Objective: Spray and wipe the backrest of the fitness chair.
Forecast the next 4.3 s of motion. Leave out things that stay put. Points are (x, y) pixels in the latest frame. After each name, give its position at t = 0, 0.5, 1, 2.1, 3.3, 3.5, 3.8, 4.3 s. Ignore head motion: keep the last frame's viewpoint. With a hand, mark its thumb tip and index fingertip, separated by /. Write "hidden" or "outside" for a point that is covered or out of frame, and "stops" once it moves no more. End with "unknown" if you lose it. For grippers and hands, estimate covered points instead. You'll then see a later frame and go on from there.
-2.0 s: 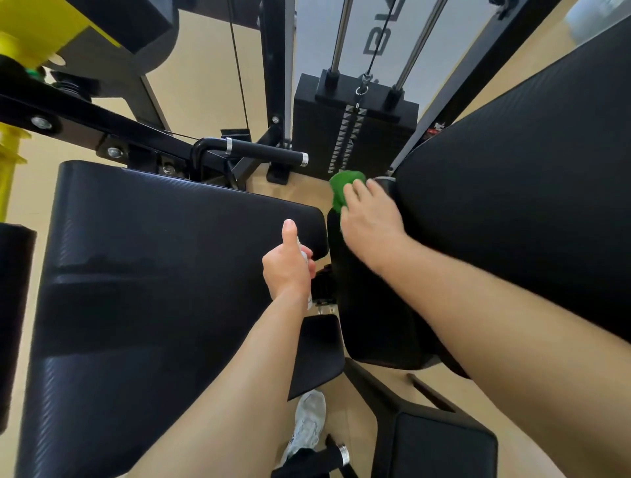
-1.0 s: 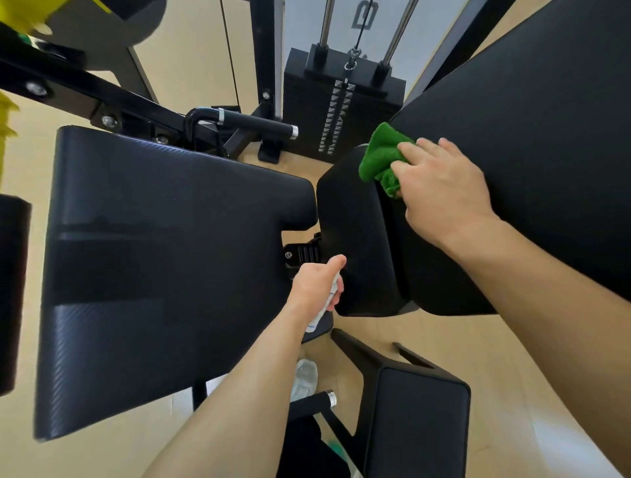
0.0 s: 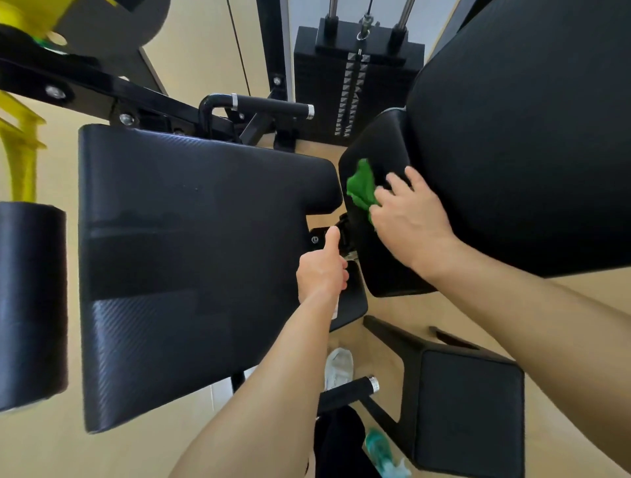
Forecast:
green cleaning cloth: (362, 187) (374, 233) (334, 187) (357, 118) (375, 257) (382, 326) (434, 388) (431, 390)
small white spray bottle: (336, 306) (345, 304) (336, 266) (351, 231) (357, 263) (369, 300) (399, 326) (384, 330)
left hand: (332, 228)/(346, 265) (340, 226)/(355, 265) (324, 200)/(343, 236) (329, 175)/(357, 207) (347, 211)/(368, 245) (365, 257)/(379, 295) (424, 316)/(400, 335) (402, 318)/(379, 337)
right hand: (379, 217)/(378, 211) (418, 270)/(413, 256) (348, 216)/(342, 196) (377, 139)/(373, 128) (384, 294)/(370, 268) (387, 354)/(381, 324) (450, 375)/(431, 369) (444, 376)/(426, 373)

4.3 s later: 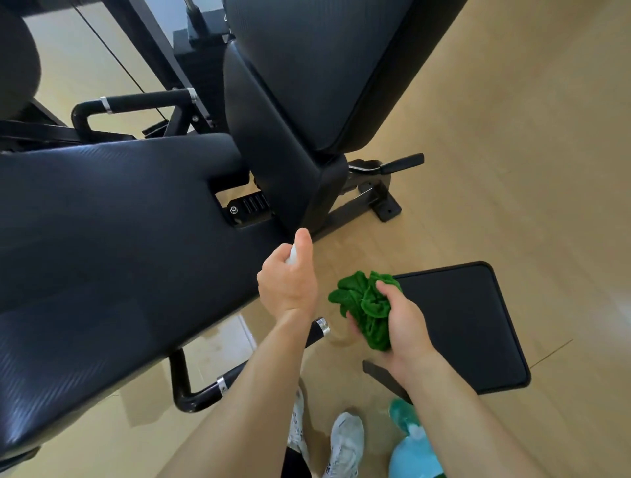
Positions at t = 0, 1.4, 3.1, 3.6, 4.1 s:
green cleaning cloth: (367, 304) (329, 175) outside outside outside
small white spray bottle: (293, 256) (250, 248) (147, 58) (180, 61) (188, 92)
left hand: (297, 233)/(299, 269) (235, 216)/(256, 252) outside/(166, 43) (204, 29)/(187, 58) (209, 68)/(194, 92)
right hand: (373, 283)/(359, 289) (315, 177)/(353, 161) outside unknown

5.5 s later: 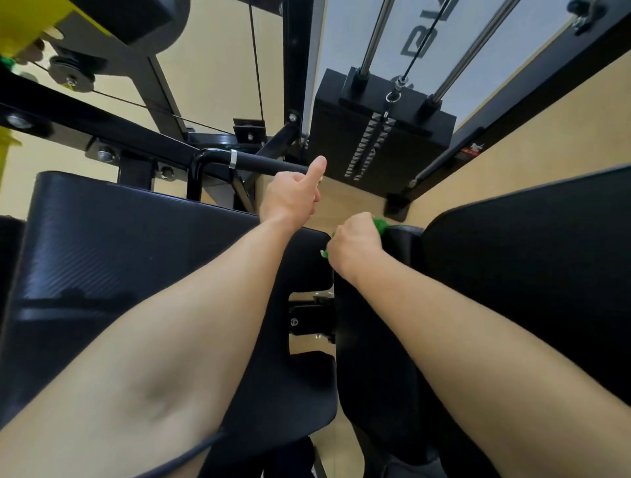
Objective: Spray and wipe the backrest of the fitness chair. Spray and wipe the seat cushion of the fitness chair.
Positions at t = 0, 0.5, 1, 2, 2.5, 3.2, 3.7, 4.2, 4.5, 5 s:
green cleaning cloth: (378, 227) (375, 219) (399, 233) outside outside (289, 471) (257, 434) (276, 413) (223, 328) (197, 250)
small white spray bottle: hidden (330, 218) (343, 263) outside outside (179, 440) (139, 416) (143, 434) (114, 417) (51, 413)
left hand: (321, 157)/(319, 201) (335, 175)/(336, 224) (357, 209)/(359, 254) (351, 423)/(349, 471) (238, 454)/outside (149, 382)/(190, 417) (88, 340)/(128, 362) (142, 353)/(161, 384) (81, 338)/(123, 375) outside/(60, 375)
right hand: (344, 251)/(350, 247) (379, 254)/(383, 240) (364, 287)/(382, 237) outside outside (319, 451)/(293, 438) (280, 405)/(255, 400) (294, 387)/(272, 381) (207, 347)/(214, 318) (175, 274)/(190, 236)

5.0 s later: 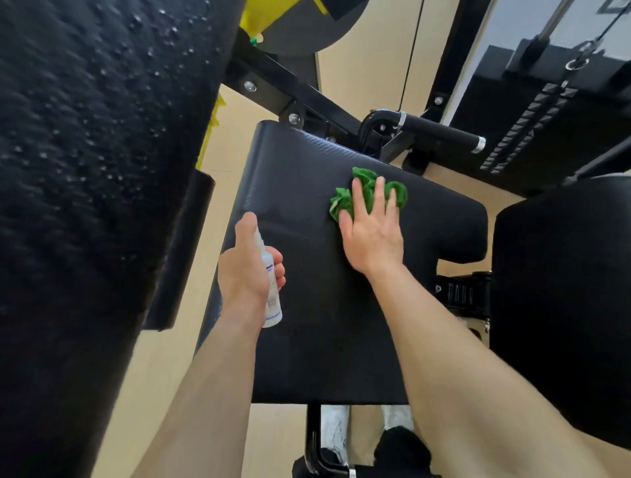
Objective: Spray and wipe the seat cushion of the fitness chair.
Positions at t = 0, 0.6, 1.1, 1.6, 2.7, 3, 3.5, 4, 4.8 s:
green cleaning cloth: (366, 194) (286, 182) (270, 193) (282, 281) (283, 139) (310, 280) (507, 267) (524, 241) (444, 206)
small white spray bottle: (269, 286) (260, 273) (256, 275) (244, 269) (230, 286) (284, 277) (391, 270) (388, 257) (383, 235)
left hand: (249, 215)/(276, 259) (233, 205)/(265, 247) (221, 208)/(259, 246) (200, 203)/(249, 241) (191, 227)/(233, 264) (262, 209)/(294, 256) (412, 196)/(413, 236) (450, 202)/(435, 245) (384, 167)/(396, 212)
right hand: (345, 212)/(360, 182) (279, 214)/(277, 181) (267, 229)/(256, 201) (288, 289)/(274, 246) (290, 170)/(273, 147) (316, 306)/(290, 291) (496, 272)/(527, 242) (514, 251)/(544, 221) (427, 231)/(443, 203)

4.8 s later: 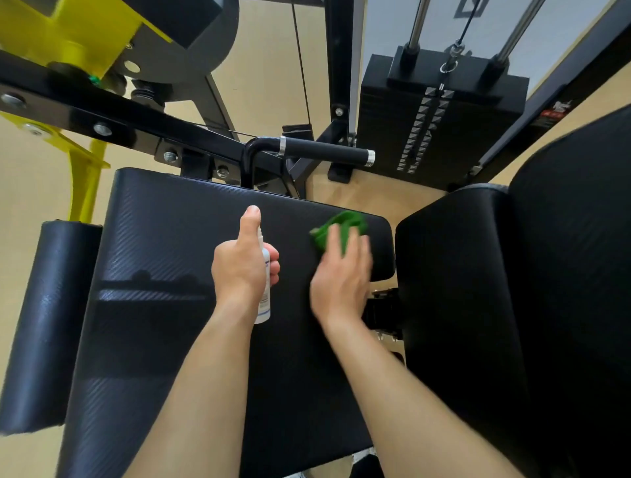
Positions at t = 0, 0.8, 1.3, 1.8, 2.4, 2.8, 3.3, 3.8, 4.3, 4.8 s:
green cleaning cloth: (340, 230) (276, 205) (318, 445) outside (362, 364) (270, 440) (282, 381) (345, 364) (162, 430) (109, 371)
small white spray bottle: (264, 283) (207, 314) (270, 455) outside outside outside outside outside outside outside
left hand: (251, 207)/(277, 254) (173, 242)/(213, 283) (267, 356)/(286, 402) (354, 443)/(334, 458) (200, 441)/outside (204, 424)/outside (218, 413)/(240, 468) (225, 415)/(248, 466) (94, 441)/outside outside
right hand: (328, 259)/(339, 227) (280, 231)/(271, 203) (327, 477)/(318, 439) outside (365, 379)/(377, 347) outside/(278, 465) (297, 399)/(296, 360) (356, 397)/(366, 362) outside/(178, 435) (123, 382)/(125, 336)

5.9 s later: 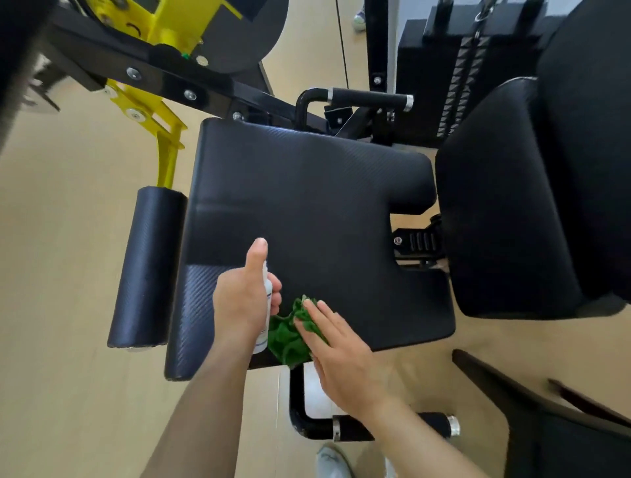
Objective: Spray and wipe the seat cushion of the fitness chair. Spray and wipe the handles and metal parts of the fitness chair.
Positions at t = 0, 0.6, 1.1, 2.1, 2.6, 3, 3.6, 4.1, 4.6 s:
green cleaning cloth: (293, 335) (287, 257) (364, 164) (342, 78) (412, 93) (346, 103) (369, 109) (425, 237) (483, 462)
small white spray bottle: (265, 309) (287, 218) (337, 144) hidden hidden hidden hidden (348, 259) outside
left hand: (258, 241)/(280, 290) (284, 144)/(301, 192) (347, 76)/(350, 105) (313, 7)/(329, 60) (307, 5)/(324, 49) outside/(320, 43) outside/(338, 49) (337, 180)/(360, 230) (338, 422)/outside
right hand: (318, 352)/(296, 322) (310, 257)/(292, 231) (373, 183)/(386, 153) (327, 88)/(326, 85) (425, 95)/(422, 98) (363, 108)/(353, 95) (379, 106)/(362, 105) (456, 223)/(413, 207) (522, 477)/(483, 429)

